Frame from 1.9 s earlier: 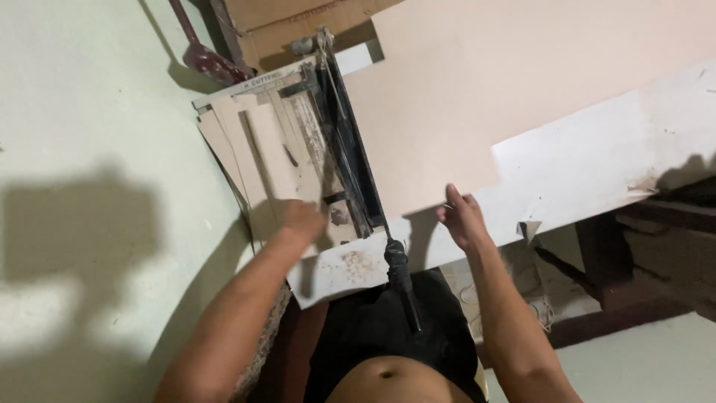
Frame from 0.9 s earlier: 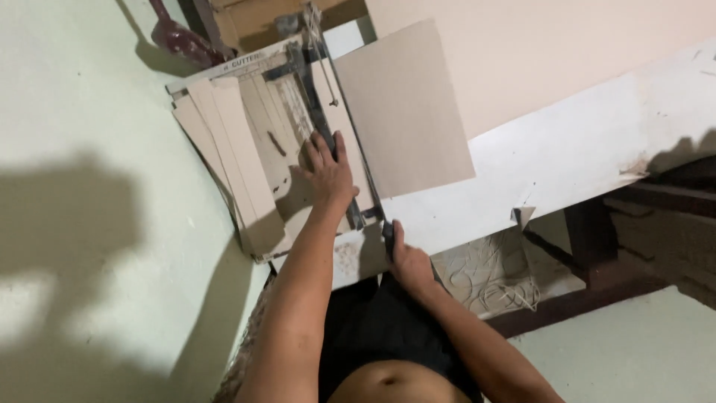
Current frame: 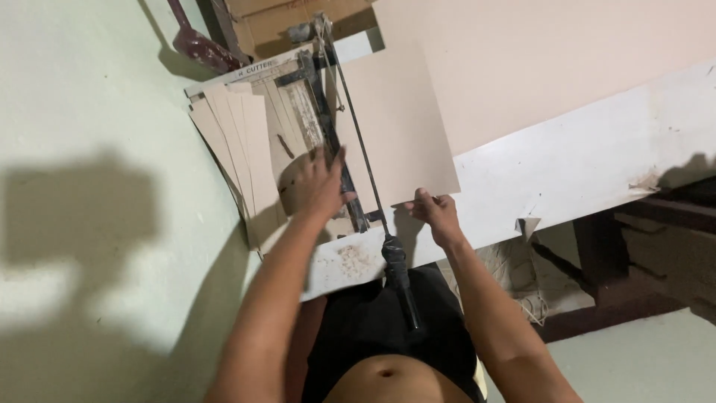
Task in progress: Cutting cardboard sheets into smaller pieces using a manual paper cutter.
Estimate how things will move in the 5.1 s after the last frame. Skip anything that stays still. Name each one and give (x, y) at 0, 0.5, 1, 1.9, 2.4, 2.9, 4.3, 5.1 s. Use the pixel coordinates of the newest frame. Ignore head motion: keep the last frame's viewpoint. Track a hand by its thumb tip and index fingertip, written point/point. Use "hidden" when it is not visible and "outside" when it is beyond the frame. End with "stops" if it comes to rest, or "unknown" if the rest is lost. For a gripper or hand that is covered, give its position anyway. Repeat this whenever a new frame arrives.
small beige cardboard sheet: (394, 129) (388, 124) (399, 124) (380, 128) (382, 127) (385, 126) (371, 128) (378, 126)
beige cardboard strip: hidden hidden (346, 132) (256, 158) (256, 158) (256, 158) hidden hidden
beige cardboard strip: hidden hidden hidden hidden hidden (345, 128) (251, 156) (251, 156)
left hand: (349, 198)/(343, 158) (362, 197)/(341, 137) (352, 159)/(358, 154) (373, 193)/(349, 139) (361, 194)/(345, 140) (371, 201)/(368, 200) (357, 188)/(336, 135) (372, 222)/(367, 212)
right hand: (416, 190)/(412, 202) (363, 285)/(397, 224) (395, 279)/(413, 230) (432, 185)/(433, 159) (382, 272)/(394, 228) (403, 237)/(408, 211) (409, 197)/(414, 177) (402, 198)/(397, 189)

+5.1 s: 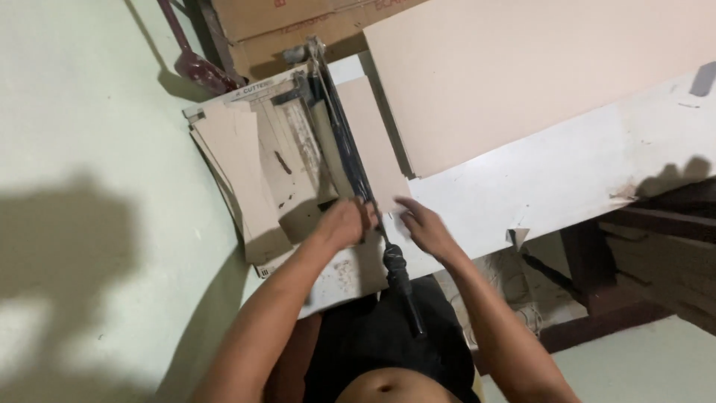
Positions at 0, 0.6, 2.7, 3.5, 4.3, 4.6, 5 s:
small beige cardboard sheet: (373, 143) (372, 142) (369, 144) (359, 149) (344, 163) (346, 159) (350, 164)
beige cardboard strip: (332, 154) (245, 170) hidden hidden hidden hidden hidden
beige cardboard strip: hidden hidden (290, 167) (251, 175) stops
left hand: (369, 236)/(364, 226) (273, 236)/(283, 234) (333, 243)/(331, 245) (314, 236)/(322, 222) (340, 220)/(341, 201) (362, 208)/(345, 164) (355, 211)/(342, 159)
right hand: (398, 211)/(392, 203) (388, 206)/(411, 188) (391, 199)/(396, 201) (385, 206)/(391, 194) (374, 201)/(365, 185) (374, 198)/(363, 198) (388, 214)/(381, 199)

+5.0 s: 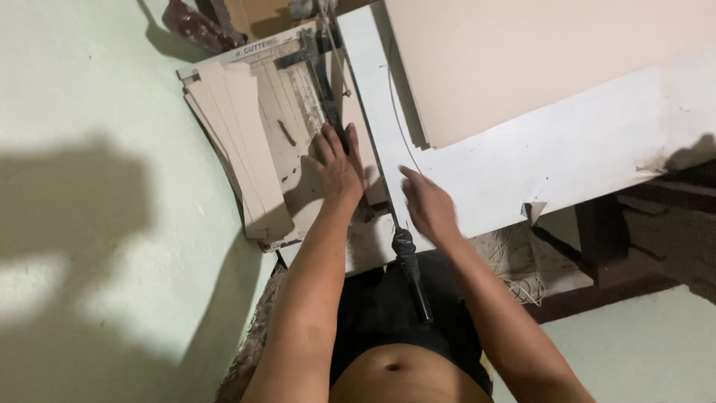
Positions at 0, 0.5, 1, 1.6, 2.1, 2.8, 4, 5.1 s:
paper cutter blade arm with black handle: (404, 246) (398, 227) (407, 246) (401, 243) stops
long beige cardboard sheet: (543, 54) (543, 54) (543, 54) (543, 54) (543, 54) (665, 1) outside (559, 118)
left hand: (364, 181)/(350, 124) (366, 183)/(350, 126) (363, 202)/(364, 200) (278, 140)/(206, 127) (264, 146)/(210, 116) (459, 111)/(426, 83) (452, 99)/(442, 107) (359, 209)/(349, 196)
right hand: (401, 186)/(394, 170) (399, 250)/(406, 211) (405, 281)/(413, 228) (504, 280)/(516, 252) (528, 271)/(542, 255) (507, 118)/(500, 127) (515, 104)/(516, 118) (439, 194)/(444, 201)

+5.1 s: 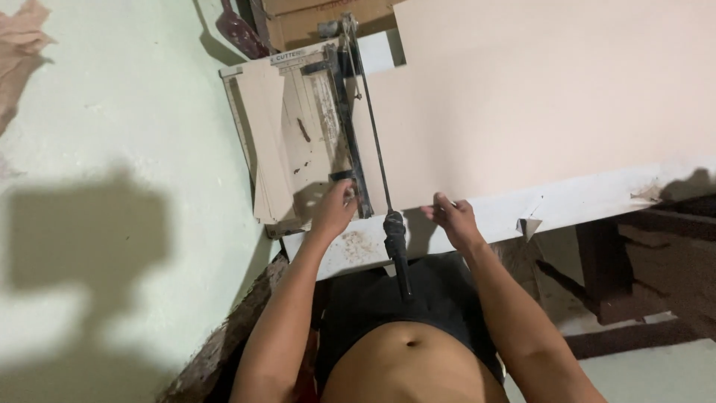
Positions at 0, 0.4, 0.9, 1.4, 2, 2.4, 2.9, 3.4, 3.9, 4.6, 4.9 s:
long beige cardboard sheet: (537, 118) (508, 92) (500, 87) (515, 92) (514, 112) (503, 107) (504, 105) (506, 107) (510, 124) (499, 117) (499, 115)
beige cardboard strip: hidden hidden hidden (364, 104) (274, 121) (276, 123) (276, 123) (276, 123) hidden hidden hidden
beige cardboard strip: hidden hidden hidden hidden hidden hidden hidden (365, 117) (283, 127) stops
left hand: (362, 194)/(355, 185) (374, 165)/(361, 121) (367, 172)/(358, 121) (378, 148)/(367, 121) (301, 193)/(313, 184) (379, 178)/(364, 129) (370, 183)/(359, 131) (373, 172)/(379, 157) (306, 195)/(315, 195) (374, 182)/(363, 125) (374, 181)/(363, 130)
right hand: (437, 194)/(442, 202) (429, 171)/(424, 184) (379, 221)/(407, 188) (387, 246)/(416, 208) (472, 181)/(475, 190) (441, 176)/(438, 186) (371, 251)/(401, 205) (391, 243)/(415, 203) (466, 184)/(472, 194) (429, 174)/(426, 190) (381, 251)/(408, 210)

